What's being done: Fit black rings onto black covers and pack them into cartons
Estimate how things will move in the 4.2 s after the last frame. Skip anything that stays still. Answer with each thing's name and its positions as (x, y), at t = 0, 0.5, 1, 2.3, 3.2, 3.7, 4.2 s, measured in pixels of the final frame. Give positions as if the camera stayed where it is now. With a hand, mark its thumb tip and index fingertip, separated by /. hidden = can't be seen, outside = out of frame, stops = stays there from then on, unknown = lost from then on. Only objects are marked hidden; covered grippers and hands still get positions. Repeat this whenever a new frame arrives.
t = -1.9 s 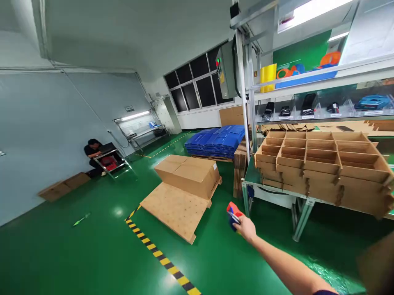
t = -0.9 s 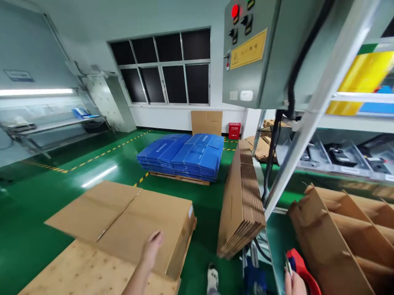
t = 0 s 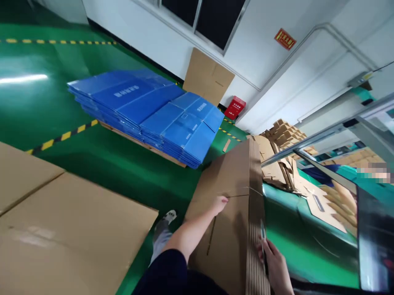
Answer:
small white snips: (264, 246) (251, 217) (246, 191) (242, 192) (239, 197) (250, 201) (246, 246)
thin white binding strap: (241, 195) (247, 192) (246, 198) (238, 207) (209, 199) (170, 174) (170, 174)
left hand: (229, 201)/(227, 202) (240, 189)/(239, 188) (237, 191)/(238, 192) (230, 189)/(234, 191) (214, 177)/(215, 180) unknown
right hand: (262, 241)/(258, 240) (250, 208)/(249, 217) (245, 192)/(245, 193) (242, 200)/(240, 191) (238, 202)/(237, 194) (247, 200)/(248, 207) (245, 244)/(245, 242)

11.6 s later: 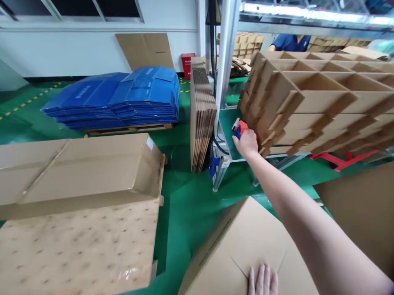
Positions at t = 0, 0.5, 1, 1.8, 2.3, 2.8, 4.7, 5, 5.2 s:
red and blue tape dispenser: (241, 129) (242, 189) (243, 271) (252, 286) (251, 293) outside outside outside hidden
brown cardboard carton: (252, 256) outside outside outside outside outside outside outside outside

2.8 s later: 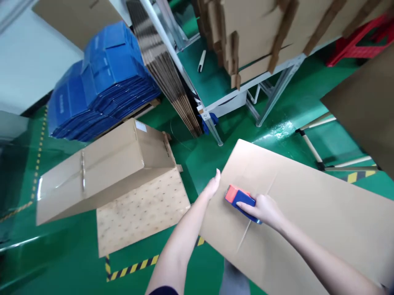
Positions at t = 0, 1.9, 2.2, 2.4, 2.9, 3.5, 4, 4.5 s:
red and blue tape dispenser: (243, 202) outside outside outside outside outside outside outside
brown cardboard carton: (289, 221) (309, 221) (316, 229) (323, 235) (323, 235) (291, 218) (287, 221) (292, 222)
left hand: (221, 171)/(222, 174) outside unknown
right hand: (237, 201)/(247, 205) outside outside outside outside outside outside outside

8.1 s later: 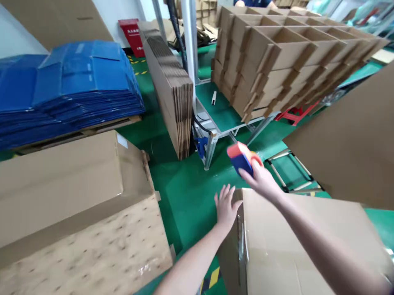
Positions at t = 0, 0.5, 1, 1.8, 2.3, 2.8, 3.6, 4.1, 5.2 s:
red and blue tape dispenser: (244, 159) (224, 110) (226, 108) (226, 108) (226, 108) (226, 108) (226, 108) (226, 108) hidden
brown cardboard carton: (295, 246) (257, 238) (297, 269) (327, 292) (361, 294) outside outside outside outside
right hand: (242, 174)/(246, 171) (216, 125)/(224, 123) (239, 178)/(239, 192) (242, 187)/(236, 183) unknown

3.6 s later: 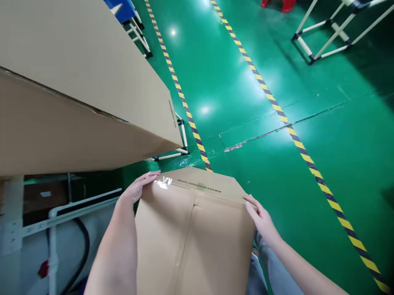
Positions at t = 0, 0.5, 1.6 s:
brown cardboard carton: (194, 234) (187, 230) (184, 240)
left hand: (157, 177)/(159, 173) (157, 177)/(159, 175) (153, 187)/(157, 182)
right hand: (247, 205)/(245, 198) (246, 203)/(241, 197) (226, 204)/(228, 198)

